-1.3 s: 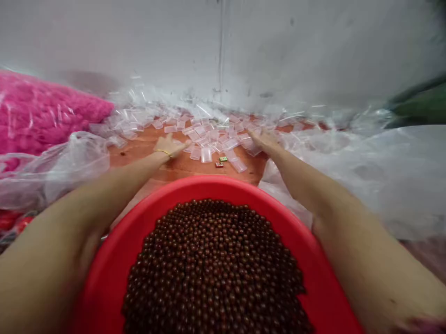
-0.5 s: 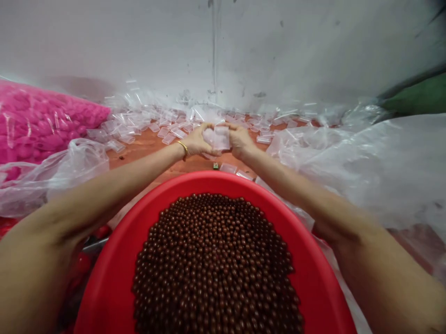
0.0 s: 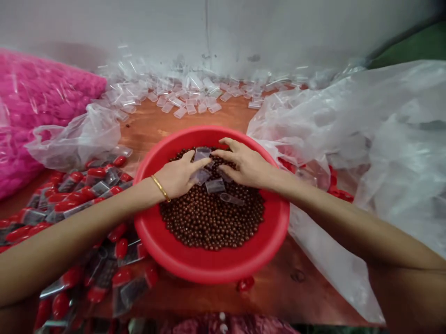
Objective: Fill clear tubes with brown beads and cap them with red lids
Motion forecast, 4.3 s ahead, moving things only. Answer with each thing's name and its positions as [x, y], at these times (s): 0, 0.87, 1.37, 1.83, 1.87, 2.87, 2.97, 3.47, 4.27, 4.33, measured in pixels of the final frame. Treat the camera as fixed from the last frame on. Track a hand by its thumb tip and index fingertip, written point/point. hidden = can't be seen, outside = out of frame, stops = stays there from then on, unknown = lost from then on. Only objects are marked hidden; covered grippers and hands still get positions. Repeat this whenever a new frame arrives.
bunch of clear plastic tubes: [208, 170] [217, 193] stops
clear plastic tube: hidden [200, 254] [209, 240] [223, 239] [226, 236] [258, 245] [260, 247] [248, 243] [241, 245] [242, 245]
red lid: hidden hidden [347, 183] [441, 210] outside [288, 235] [281, 236] [264, 241] [246, 238] [248, 238]
left hand: [197, 178]/[210, 160] [209, 247]/[196, 256] [206, 247]/[207, 242] [228, 242]/[222, 245] [231, 238]/[225, 242] [277, 274]/[260, 235] [279, 278]/[262, 238] [267, 265]/[255, 245] [251, 253]/[241, 245] [251, 252]/[241, 243]
right hand: [222, 165]/[212, 155] [345, 214]/[328, 209] [336, 186]/[338, 187] [398, 194]/[394, 196] [398, 197]/[393, 201] [297, 250]/[273, 222] [287, 251]/[264, 224] [271, 251]/[248, 217] [255, 262]/[239, 222] [257, 260]/[239, 225]

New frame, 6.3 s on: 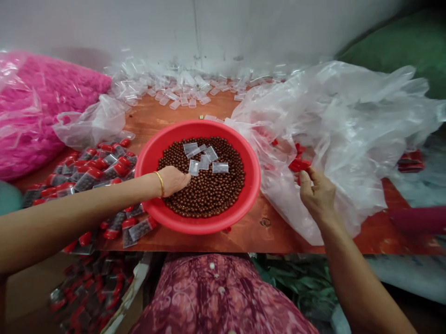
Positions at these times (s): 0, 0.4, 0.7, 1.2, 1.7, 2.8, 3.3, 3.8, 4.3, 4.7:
clear plastic tube: [193, 169] [218, 181] [222, 169] [215, 174] [214, 175] [208, 182] hidden hidden hidden hidden
red lid: [305, 169] [301, 168] [299, 166] [246, 159] [220, 168] [215, 183] hidden hidden hidden hidden
clear plastic tube: hidden hidden hidden hidden hidden hidden [194, 166] [194, 168] [200, 192] [225, 170]
left hand: [180, 183]/[181, 184] [219, 186]/[216, 185] [227, 177]/[229, 173] [222, 189]/[223, 173] [223, 185]/[224, 176] [209, 188]/[206, 186] [118, 156]/[116, 148] [192, 166]/[185, 168] [203, 194]/[200, 195] [230, 176]/[227, 174]
right hand: [301, 172]/[294, 173] [300, 174]/[292, 170] [298, 174]/[286, 176] [248, 166]/[236, 157] [222, 175]/[212, 161] [237, 137]/[208, 135] [292, 167]/[297, 169] [309, 165]/[304, 161] [309, 167]/[304, 167] [302, 169]/[297, 166]

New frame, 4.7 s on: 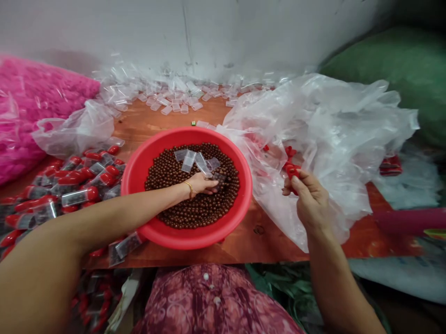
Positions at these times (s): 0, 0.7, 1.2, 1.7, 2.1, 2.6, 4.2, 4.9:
clear plastic tube: [217, 178] [202, 182] [208, 184] [203, 190] [201, 188] [207, 194] [73, 199] [73, 199]
red lid: [291, 171] [235, 168] [214, 175] [208, 183] [205, 182] [213, 191] [90, 195] [90, 195]
clear plastic tube: hidden hidden hidden hidden hidden hidden [193, 181] [212, 170]
left hand: [222, 184]/[220, 182] [211, 189]/[208, 182] [214, 194]/[216, 187] [210, 195]/[205, 194] [207, 194]/[205, 194] [208, 201]/[205, 197] [195, 182]/[189, 188] [215, 176]/[214, 171]
right hand: [292, 178]/[287, 175] [233, 177]/[229, 170] [218, 178]/[209, 172] [208, 193]/[199, 180] [206, 188]/[196, 175] [220, 168]/[206, 178] [293, 169]/[297, 167] [301, 172]/[301, 172]

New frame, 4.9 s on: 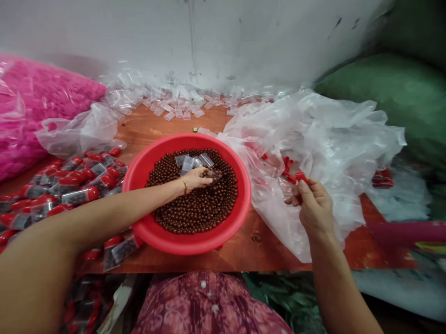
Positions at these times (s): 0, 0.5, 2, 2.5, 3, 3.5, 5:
clear plastic tube: [213, 175] [202, 183] [207, 198] [207, 212] hidden hidden hidden
red lid: [300, 178] [261, 182] [216, 196] [213, 212] hidden hidden hidden
clear plastic tube: hidden hidden [187, 167] [187, 167] [187, 167] [187, 167] [191, 192]
left hand: [215, 182]/[215, 176] [208, 188]/[207, 179] [215, 208]/[210, 202] [211, 216]/[207, 205] unknown
right hand: [300, 182]/[299, 181] [260, 181]/[250, 180] [217, 194]/[208, 191] [207, 177]/[194, 166] [288, 165]/[284, 165] [282, 183]/[281, 183] [288, 163]/[284, 175]

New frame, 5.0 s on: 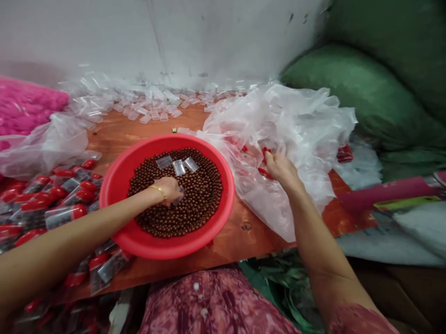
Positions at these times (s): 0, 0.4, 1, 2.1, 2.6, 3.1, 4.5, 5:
clear plastic tube: [176, 195] [195, 175] [182, 180] [181, 194] [181, 187] [178, 189] hidden hidden
red lid: [267, 153] [271, 158] [279, 168] [192, 177] [187, 174] [184, 182] hidden hidden
left hand: [181, 196]/[176, 202] [201, 183]/[201, 178] [188, 189]/[189, 174] [186, 204]/[190, 196] [193, 195]/[192, 185] [191, 194]/[187, 193] [81, 183]/[80, 172] [163, 190]/[157, 191]
right hand: [264, 153]/[263, 164] [261, 167]/[264, 173] [268, 171]/[273, 162] [188, 189]/[184, 184] [189, 174]/[181, 171] [188, 188]/[177, 177] [264, 159]/[268, 161] [262, 175]/[264, 178]

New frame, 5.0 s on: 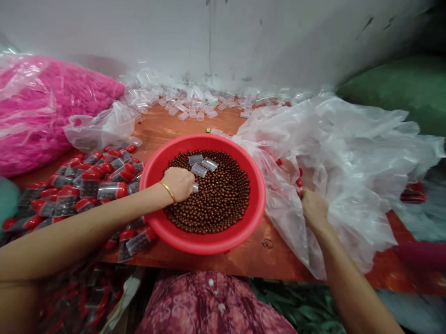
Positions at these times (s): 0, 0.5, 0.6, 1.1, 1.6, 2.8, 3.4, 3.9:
clear plastic tube: [193, 187] [193, 187] [193, 187] [191, 187] [221, 185] [218, 178] [217, 190] [215, 180]
red lid: hidden hidden hidden [298, 190] [296, 190] [246, 167] [231, 184] [229, 167]
left hand: [193, 184]/[186, 183] [195, 183]/[193, 182] [192, 181]/[199, 181] [189, 189]/[186, 185] [227, 186]/[220, 190] [230, 188]/[225, 182] [232, 203]/[227, 195] [229, 193]/[224, 183]
right hand: [295, 192]/[296, 196] [296, 193]/[295, 194] [295, 193]/[296, 194] [295, 192]/[297, 194] [293, 192]/[296, 194] [248, 175]/[242, 176] [224, 197]/[231, 189] [234, 171]/[223, 165]

